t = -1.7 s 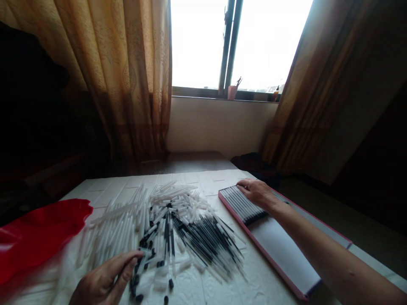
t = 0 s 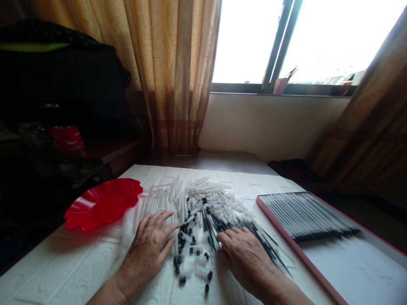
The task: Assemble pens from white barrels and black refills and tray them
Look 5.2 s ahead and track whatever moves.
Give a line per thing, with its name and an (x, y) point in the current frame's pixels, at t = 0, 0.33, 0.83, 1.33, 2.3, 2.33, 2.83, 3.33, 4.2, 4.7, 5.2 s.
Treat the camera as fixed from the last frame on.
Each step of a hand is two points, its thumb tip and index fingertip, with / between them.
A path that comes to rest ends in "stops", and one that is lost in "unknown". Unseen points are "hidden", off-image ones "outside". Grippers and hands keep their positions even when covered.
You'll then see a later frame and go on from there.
translucent white pen barrel: hidden hidden (172, 166) (171, 167) (155, 186) (157, 184) (169, 187) (189, 250) hidden hidden (197, 268)
black ink refill: hidden hidden hidden hidden hidden hidden hidden (237, 214) hidden hidden (250, 243)
left hand: (167, 235)/(177, 228) (165, 240)/(179, 231) (174, 168)/(173, 163) (169, 170)/(169, 166) (163, 198)/(164, 193) (164, 196)/(165, 190) (174, 197)/(174, 190) (189, 258)/(195, 246) unknown
right hand: (226, 250)/(222, 250) (228, 248)/(222, 249) (223, 244)/(222, 246) (219, 235)/(221, 244) (226, 241)/(220, 243) (226, 241)/(220, 243) (229, 246)/(224, 244) (231, 234)/(228, 237) unknown

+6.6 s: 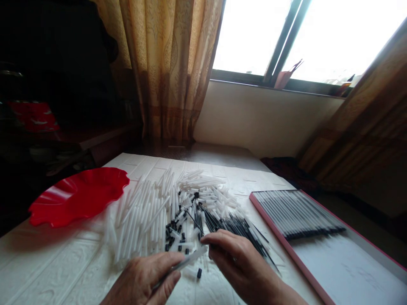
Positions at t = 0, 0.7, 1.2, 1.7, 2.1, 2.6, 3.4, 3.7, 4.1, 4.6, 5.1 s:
translucent white pen barrel: (184, 263) (186, 264) (186, 263) (186, 263) (188, 266) (187, 262) (186, 261) (187, 263) (187, 261) (187, 261) (184, 253)
small black end plug: (207, 246) (211, 251) (211, 251) (210, 252) (209, 252) (209, 252) (207, 252) (207, 253) (208, 254) (208, 253) hidden
left hand: (179, 277)/(192, 269) (177, 278)/(191, 270) (178, 276)/(190, 269) (178, 273)/(190, 268) (178, 275)/(188, 270) (177, 273)/(189, 267) (176, 272)/(187, 268) (177, 276)/(187, 270) (177, 273)/(187, 269) (176, 273)/(185, 269) (174, 260)/(177, 253)
right hand: (212, 251)/(200, 245) (214, 254)/(211, 257) (214, 254)/(210, 256) (212, 252)/(207, 259) (210, 250)/(219, 271) (214, 253)/(211, 258) (210, 252)/(212, 262) (210, 249)/(214, 271) (212, 254)/(215, 265) (214, 257)/(213, 262) (216, 248)/(220, 263)

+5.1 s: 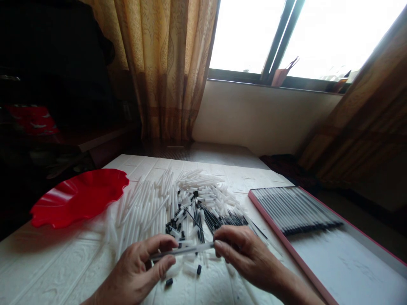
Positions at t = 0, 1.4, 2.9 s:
translucent white pen barrel: (183, 250) (171, 241) (185, 273)
left hand: (174, 257)/(176, 250) (170, 241)/(176, 251) unknown
right hand: (214, 244)/(219, 259) (222, 253)/(220, 256) (201, 281)/(197, 285)

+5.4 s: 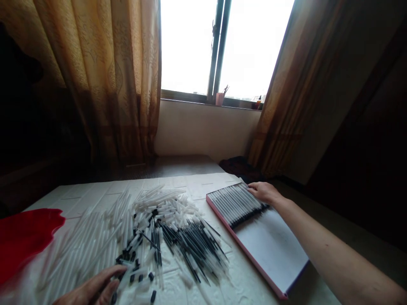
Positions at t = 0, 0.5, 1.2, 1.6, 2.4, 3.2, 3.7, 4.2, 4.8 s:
translucent white pen barrel: (253, 191) (253, 196) (251, 198) stops
translucent white pen barrel: hidden hidden hidden hidden hidden hidden (109, 279) (115, 289) (119, 291)
black ink refill: hidden hidden hidden hidden hidden (172, 236) (171, 241) (161, 252) (153, 266)
right hand: (245, 189)/(245, 187) (242, 194)/(242, 192) (222, 194)/(218, 196) (167, 256)/(169, 263) (181, 241)/(180, 250) (180, 231)/(179, 228) (177, 235)/(176, 234) (182, 232)/(181, 232) (182, 244)/(177, 242)

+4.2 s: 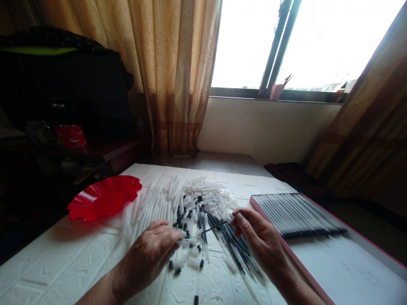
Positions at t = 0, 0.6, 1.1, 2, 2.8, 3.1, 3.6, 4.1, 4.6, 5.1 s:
translucent white pen barrel: (180, 241) (183, 243) (192, 254) (186, 247) (191, 258) (191, 259) (191, 257) (191, 259) stops
small black end plug: (202, 263) (202, 263) (202, 263) (203, 261) (202, 254) (202, 255) (202, 256) (202, 257) stops
left hand: (174, 241)/(183, 243) (176, 244)/(183, 242) (184, 260)/(192, 253) (181, 257)/(187, 245) (184, 263)/(194, 257) (184, 264)/(194, 258) (183, 263)/(193, 255) (183, 264)/(194, 256) stops
right hand: (236, 217)/(232, 217) (238, 226)/(233, 223) (208, 258)/(192, 244) (210, 262)/(207, 266) (207, 255)/(204, 260) (210, 256)/(204, 258) (214, 251)/(204, 252) (212, 262)/(199, 246) (212, 264)/(196, 248) (209, 260)/(195, 248)

